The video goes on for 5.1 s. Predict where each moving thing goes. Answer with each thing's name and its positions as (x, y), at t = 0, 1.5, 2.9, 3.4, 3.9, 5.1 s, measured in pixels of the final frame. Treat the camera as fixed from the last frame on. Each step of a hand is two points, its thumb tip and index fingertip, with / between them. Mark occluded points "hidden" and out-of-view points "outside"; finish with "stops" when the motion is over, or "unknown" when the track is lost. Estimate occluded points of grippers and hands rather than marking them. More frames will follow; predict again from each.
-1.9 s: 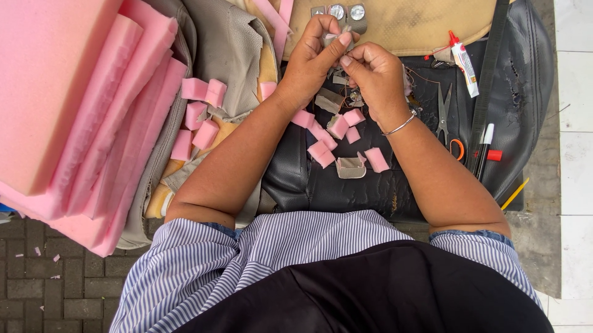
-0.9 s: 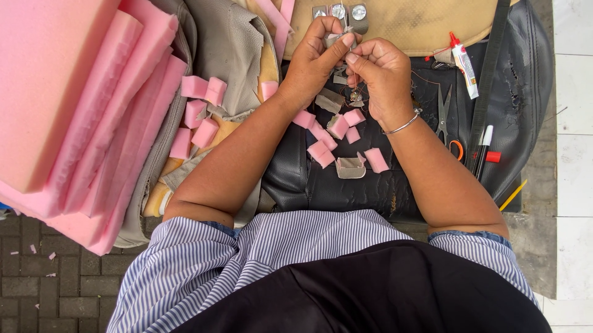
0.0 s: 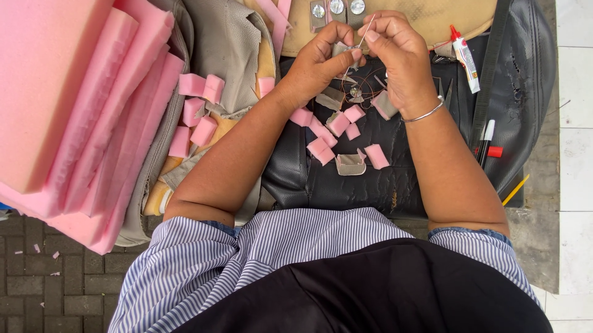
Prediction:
grey fabric piece with silver button: (343, 52) (329, 19) (333, 16) (331, 31) (328, 46) (327, 17)
long sewing needle with thread: (365, 33) hidden (343, 32) (344, 30) (346, 34) (360, 24)
left hand: (359, 53)/(350, 48) (321, 9)/(330, 7) (324, 13)/(319, 14) (328, 18)/(334, 16) (336, 23)/(333, 33) (314, 6)/(323, 7)
right hand: (369, 36)/(362, 34) (402, 10)/(401, 12) (350, 45)/(357, 40) (352, 44)/(357, 41) (356, 43)/(357, 34) (360, 43)/(358, 44)

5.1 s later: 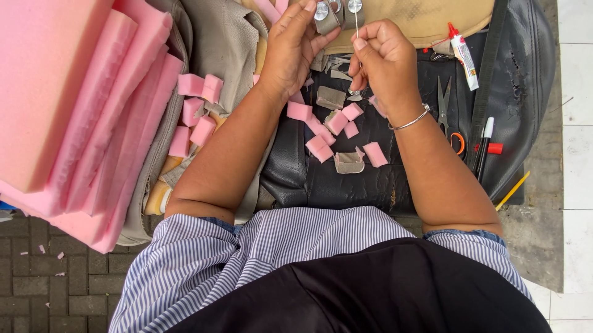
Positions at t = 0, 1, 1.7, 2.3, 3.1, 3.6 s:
grey fabric piece with silver button: (324, 16) (329, 18) (341, 28) (327, 15) (333, 26) (334, 29)
long sewing needle with thread: (357, 21) (342, 27) (343, 29) (334, 35) (339, 37) (341, 42)
left hand: (311, 4)/(320, 5) (319, 10)/(327, 8) (335, 23)/(336, 7) (326, 14)/(320, 0) (333, 22)/(325, 11) (336, 25)/(328, 13)
right hand: (357, 40)/(355, 42) (350, 48)/(351, 54) (348, 45)/(349, 52) (340, 51)/(343, 46) (343, 49)/(345, 48) (339, 57)/(343, 61)

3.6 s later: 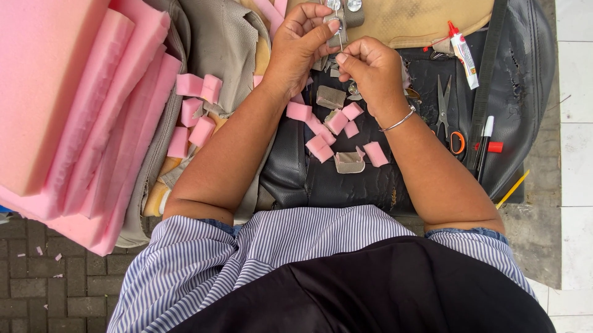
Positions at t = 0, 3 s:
grey fabric piece with silver button: (334, 29) (340, 62)
left hand: (336, 24)/(327, 13) (349, 55)/(345, 44)
right hand: (339, 57)/(343, 61) outside/(441, 14)

